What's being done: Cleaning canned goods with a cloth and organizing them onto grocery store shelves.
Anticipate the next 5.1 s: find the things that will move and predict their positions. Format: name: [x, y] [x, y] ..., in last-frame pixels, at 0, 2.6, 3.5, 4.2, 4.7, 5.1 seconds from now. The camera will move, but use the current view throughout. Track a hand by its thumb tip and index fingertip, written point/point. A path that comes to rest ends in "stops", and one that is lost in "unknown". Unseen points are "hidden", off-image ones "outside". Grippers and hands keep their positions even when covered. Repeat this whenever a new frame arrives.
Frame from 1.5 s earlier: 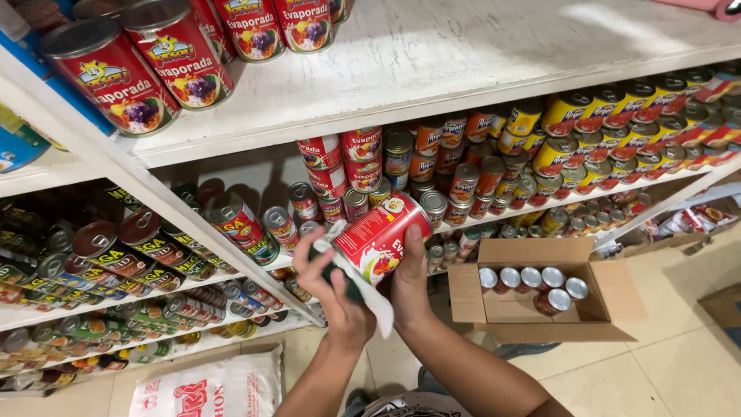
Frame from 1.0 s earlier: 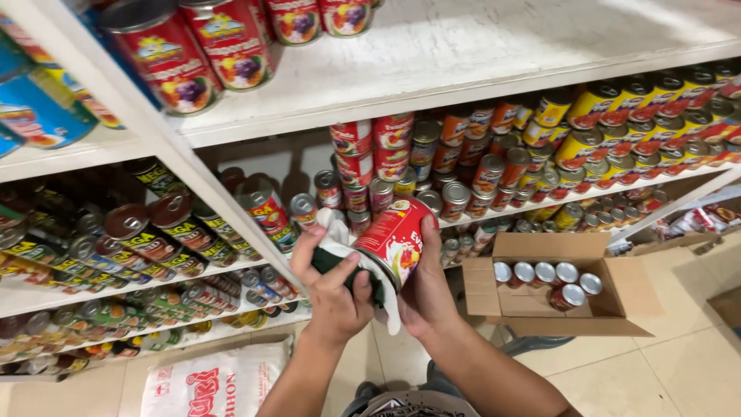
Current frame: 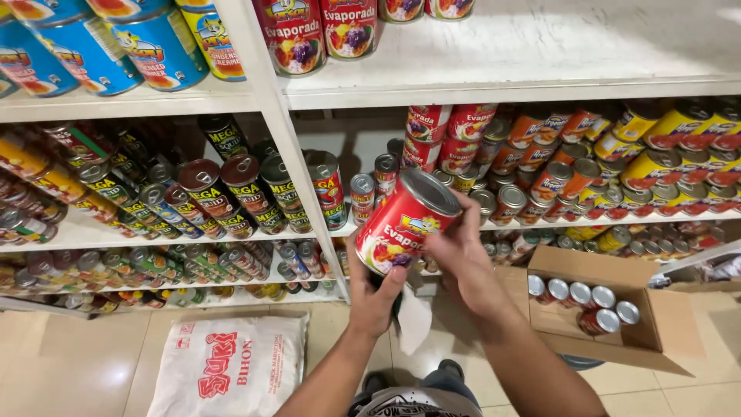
red Evaporada milk can: [406, 225] [415, 24] stops
red Evaporada milk can: [600, 321] [600, 321] [600, 321] [590, 322] [603, 314] [514, 286]
white cloth with green scouring pad: [408, 310] [426, 334] [468, 364] [598, 332] [550, 312] [491, 288]
left hand: [404, 270]/[372, 223] [409, 342]/[415, 323] [469, 343]/[476, 359] [636, 317]/[588, 320] [574, 298]/[551, 287] [512, 275]/[494, 268]
right hand: [417, 241]/[437, 189] [462, 303]/[460, 288] [585, 330]/[595, 329] [569, 319]/[602, 328] [597, 316]/[608, 318] [540, 278]/[517, 272]

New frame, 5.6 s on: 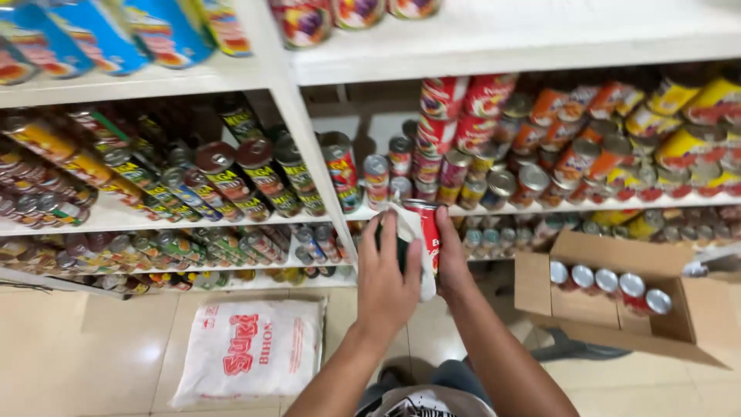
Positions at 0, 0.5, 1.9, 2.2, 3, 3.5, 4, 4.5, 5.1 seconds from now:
red Evaporada milk can: [424, 235] [443, 199] [612, 154] [591, 158] [518, 167] [478, 155] [498, 176] [542, 158] [583, 154]
white cloth with green scouring pad: [410, 249] [424, 245] [604, 197] [612, 189] [495, 223] [467, 201] [468, 197] [552, 178] [586, 189]
left hand: [422, 244]/[399, 213] [445, 260]/[424, 222] [633, 203]/[611, 139] [623, 173]/[589, 113] [496, 206]/[476, 151] [473, 179]/[448, 117] [463, 168]/[468, 109] [561, 152]/[527, 82] [584, 159]/[556, 96]
right hand: [448, 200]/[420, 210] [492, 178]/[455, 168] [666, 128]/[601, 110] [625, 158]/[565, 126] [575, 159]/[522, 123] [510, 158]/[484, 126] [513, 192]/[500, 150] [578, 164]/[539, 142] [575, 179]/[577, 135]

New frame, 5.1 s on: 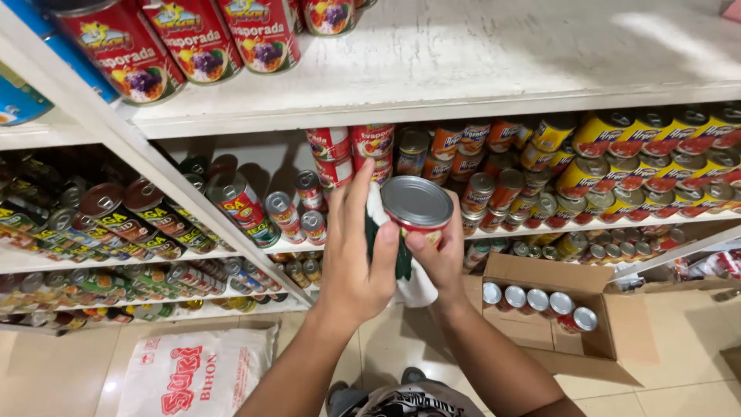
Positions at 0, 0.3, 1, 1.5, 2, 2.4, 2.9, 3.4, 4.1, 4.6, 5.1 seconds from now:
red Evaporada milk can: [415, 214] [440, 210] [381, 220] [359, 231] [327, 229] [342, 219] [376, 208] [402, 204] [396, 222] [345, 229] [306, 217]
white cloth with green scouring pad: [397, 255] [416, 279] [362, 278] [323, 291] [294, 279] [306, 263] [349, 267] [383, 252] [339, 255] [311, 272] [270, 262]
left hand: [391, 227]/[373, 162] [401, 257]/[388, 204] [352, 253]/[343, 203] [312, 259]/[321, 205] [278, 250]/[292, 190] [291, 226]/[301, 170] [338, 230]/[338, 182] [357, 227]/[357, 181] [340, 236]/[332, 191] [297, 241]/[299, 180] [259, 237]/[245, 174]
right hand: [408, 239]/[427, 190] [450, 224]/[458, 177] [415, 212]/[409, 166] [363, 230]/[379, 179] [324, 247]/[337, 188] [363, 227]/[363, 187] [390, 210]/[394, 158] [400, 225]/[394, 164] [394, 242]/[386, 175] [330, 267]/[345, 175] [295, 245]/[326, 185]

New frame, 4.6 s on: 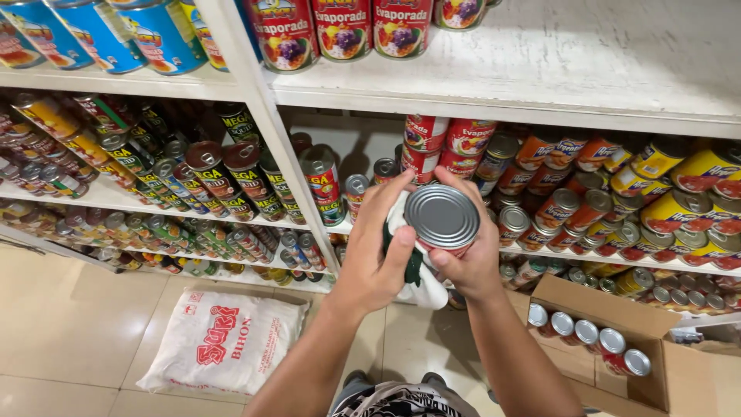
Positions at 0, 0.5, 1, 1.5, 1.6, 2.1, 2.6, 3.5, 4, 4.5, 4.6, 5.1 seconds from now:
red Evaporada milk can: [441, 225] [399, 208] [377, 219] [373, 221] [374, 221] [367, 231] [433, 227] [486, 246] [464, 229] [463, 233] [446, 235] [403, 254]
white cloth with green scouring pad: [415, 262] [374, 246] [341, 258] [335, 269] [339, 273] [322, 259] [393, 281] [468, 286] [453, 268] [428, 293] [416, 291] [367, 296]
left hand: [407, 230]/[411, 172] [369, 221]/[359, 160] [328, 227]/[340, 171] [317, 246]/[334, 198] [323, 250]/[338, 206] [344, 259]/[323, 187] [391, 259]/[394, 203] [460, 248]/[454, 194] [448, 238]/[432, 187] [421, 262]/[420, 214] [409, 257]/[411, 208] [360, 243]/[386, 209]
right hand: [427, 260]/[443, 172] [390, 234]/[419, 180] [378, 241]/[409, 179] [370, 245]/[416, 181] [367, 245]/[411, 181] [347, 257]/[391, 192] [430, 252]/[465, 178] [522, 269]/[481, 203] [505, 243]/[486, 198] [480, 251]/[496, 186] [466, 252]/[475, 195] [438, 267]/[406, 205]

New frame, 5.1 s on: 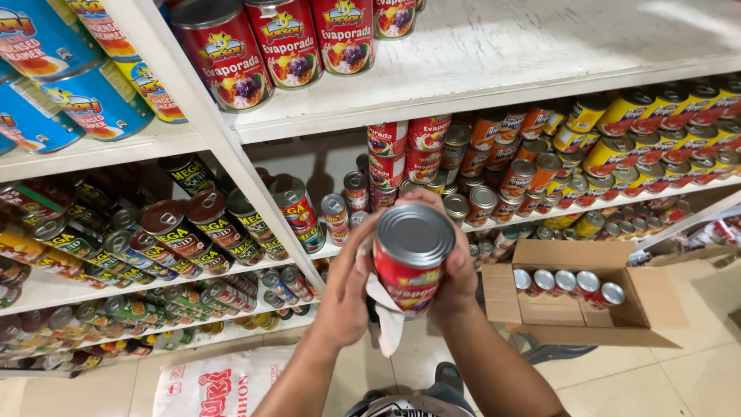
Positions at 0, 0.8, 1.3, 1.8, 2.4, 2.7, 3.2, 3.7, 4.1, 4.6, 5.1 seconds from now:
red Evaporada milk can: [411, 257] [407, 236] [435, 223] [467, 204] [476, 198] [480, 210] [463, 229] [432, 248] [411, 257] [428, 240] [465, 231]
white cloth with green scouring pad: [383, 308] [381, 297] [418, 260] [470, 257] [496, 248] [500, 259] [414, 262] [411, 270] [381, 289] [397, 293] [435, 261]
left hand: [364, 257]/[378, 219] [367, 269]/[358, 223] [413, 221]/[405, 164] [457, 225]/[434, 176] [491, 218]/[450, 172] [480, 218]/[464, 170] [427, 262]/[422, 221] [427, 275]/[415, 234] [398, 274]/[395, 248] [414, 263]/[419, 250] [443, 232]/[446, 220]
right hand: [452, 260]/[397, 209] [435, 246]/[424, 185] [429, 247]/[445, 197] [505, 198]/[475, 166] [500, 198]/[474, 173] [515, 212]/[489, 177] [456, 275]/[468, 194] [415, 283]/[420, 215] [400, 288]/[398, 224] [413, 274]/[418, 217] [453, 263]/[455, 204]

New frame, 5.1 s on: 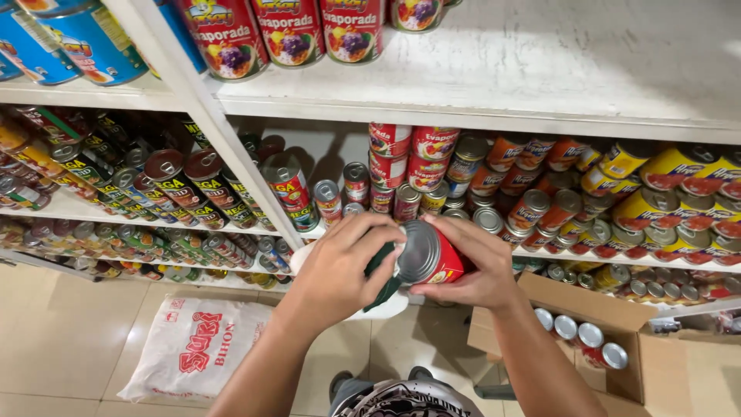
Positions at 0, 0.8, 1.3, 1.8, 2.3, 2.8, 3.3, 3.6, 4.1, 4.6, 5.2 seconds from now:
red Evaporada milk can: [431, 254] [440, 256] [400, 252] [370, 215] [372, 224] [395, 216] [427, 201] [450, 197] [453, 179] [457, 178] [441, 20]
white cloth with green scouring pad: [380, 280] [401, 295] [352, 295] [321, 301] [302, 273] [317, 242] [380, 246] [394, 235] [453, 283] [438, 293] [412, 313]
left hand: [397, 252]/[404, 240] [417, 275]/[427, 256] [359, 260]/[366, 257] [334, 277]/[329, 269] [311, 254]/[314, 253] [348, 241]/[354, 236] [412, 252]/[422, 252] [410, 225]/[416, 224] [475, 244]/[407, 185] [396, 189]/[464, 217] [423, 234]/[472, 240]
right hand: [410, 283]/[426, 223] [420, 295]/[431, 223] [379, 283]/[402, 219] [427, 200]/[387, 183] [420, 207]/[377, 192] [447, 196]/[395, 184] [481, 183]/[429, 178] [508, 172]/[451, 168] [482, 173]/[485, 133] [484, 205]/[466, 138] [460, 47]/outside

